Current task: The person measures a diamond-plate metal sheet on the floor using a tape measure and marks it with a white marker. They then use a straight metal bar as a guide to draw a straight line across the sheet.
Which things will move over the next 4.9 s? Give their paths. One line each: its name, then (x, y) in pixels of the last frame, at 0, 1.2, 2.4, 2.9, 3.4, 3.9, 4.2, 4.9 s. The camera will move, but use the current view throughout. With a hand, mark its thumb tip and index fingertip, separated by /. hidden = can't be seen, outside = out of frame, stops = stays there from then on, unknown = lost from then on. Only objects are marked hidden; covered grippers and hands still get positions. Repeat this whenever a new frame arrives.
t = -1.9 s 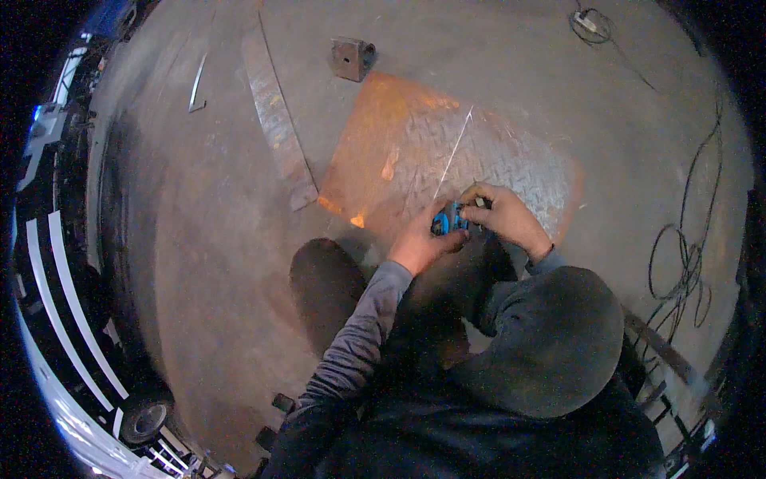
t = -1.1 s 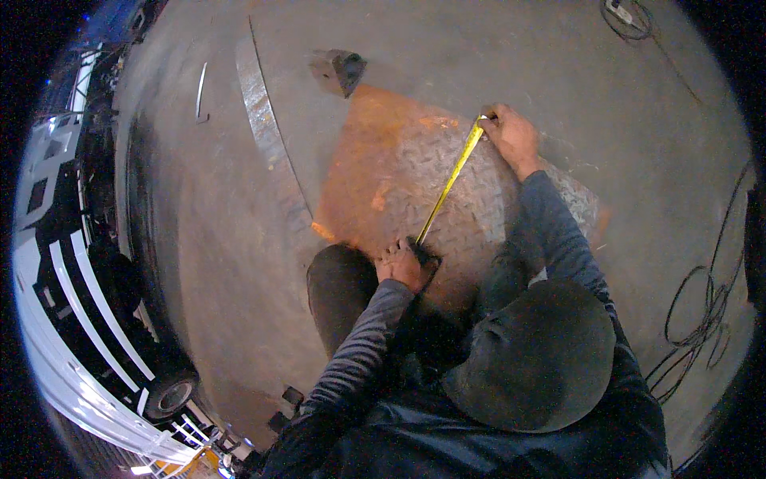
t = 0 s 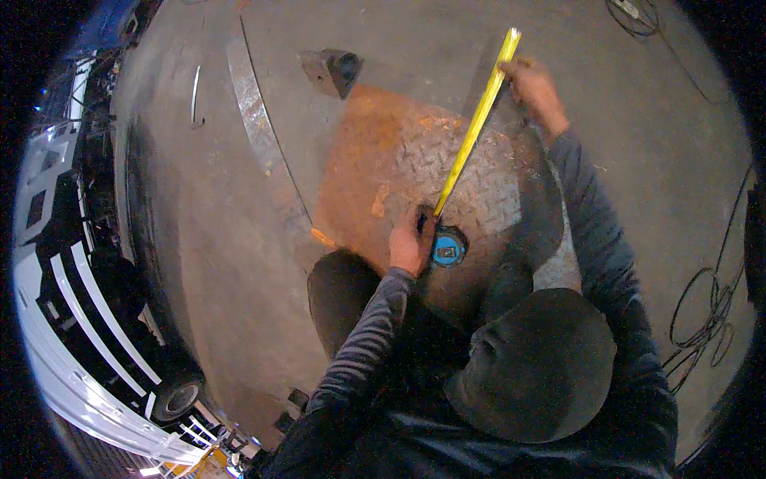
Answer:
blue tape measure with yellow blade: (448, 248) (443, 268) stops
white marker: hidden (517, 193) (515, 166) (499, 174) (500, 146) (483, 135) (483, 135) hidden
left hand: (433, 220)/(424, 215) (471, 150)/(453, 149) (470, 147)/(455, 142) stops
right hand: (499, 65)/(500, 68) (512, 193)/(509, 180) (511, 170)/(509, 160) (496, 177)/(494, 169) (501, 151)/(503, 144) (485, 139)/(489, 134) stops

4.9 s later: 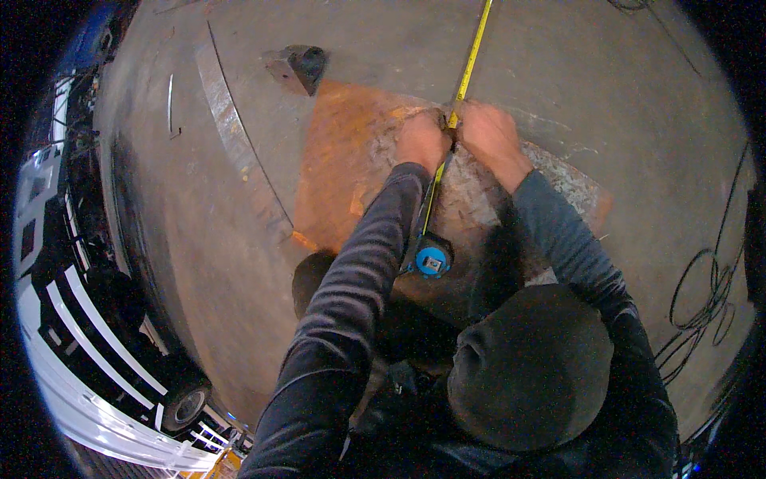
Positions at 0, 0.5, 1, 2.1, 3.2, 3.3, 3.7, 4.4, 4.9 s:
blue tape measure with yellow blade: (433, 257) (432, 257) (431, 256) (434, 258) (420, 253) (420, 253) (416, 267) (483, 264) (542, 272)
white marker: hidden hidden (496, 158) (468, 118) hidden hidden hidden (477, 251) hidden
left hand: (453, 132)/(440, 124) (458, 133)/(441, 126) (454, 134)/(438, 128) (457, 132)/(441, 124) (434, 177)/(418, 176) (427, 181)/(411, 182) (420, 197)/(413, 199) (511, 158)/(496, 156) (566, 194)/(551, 186)
right hand: (471, 123)/(469, 115) (506, 212)/(508, 204) (500, 162)/(503, 155) (471, 122)/(471, 112) (424, 271)/(421, 258) (421, 270)/(415, 255) (419, 266)/(418, 257) (480, 260)/(482, 248) (553, 267)/(557, 254)

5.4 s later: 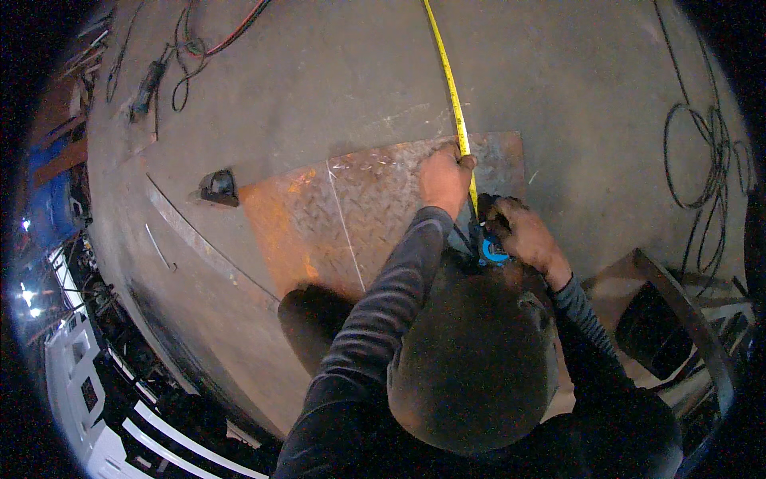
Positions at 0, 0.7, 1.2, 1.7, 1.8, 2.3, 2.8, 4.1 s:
blue tape measure with yellow blade: (493, 245) (491, 245) (495, 244) (496, 242) (496, 243) (498, 243) (498, 242) (461, 228)
white marker: hidden hidden (492, 197) (482, 148) (481, 144) (477, 143) (477, 145) (490, 220)
left hand: (472, 159)/(458, 157) (471, 157)/(456, 156) (471, 158)/(455, 156) (469, 158)/(456, 152) (469, 158)/(456, 151) (469, 158)/(457, 151) (469, 159)/(458, 151) (435, 197)/(428, 195)
right hand: (495, 226)/(497, 217) (494, 219)/(493, 210) (499, 201)/(500, 191) (491, 152)/(486, 139) (488, 150)/(483, 137) (484, 150)/(482, 138) (485, 150)/(482, 139) (490, 223)/(491, 220)

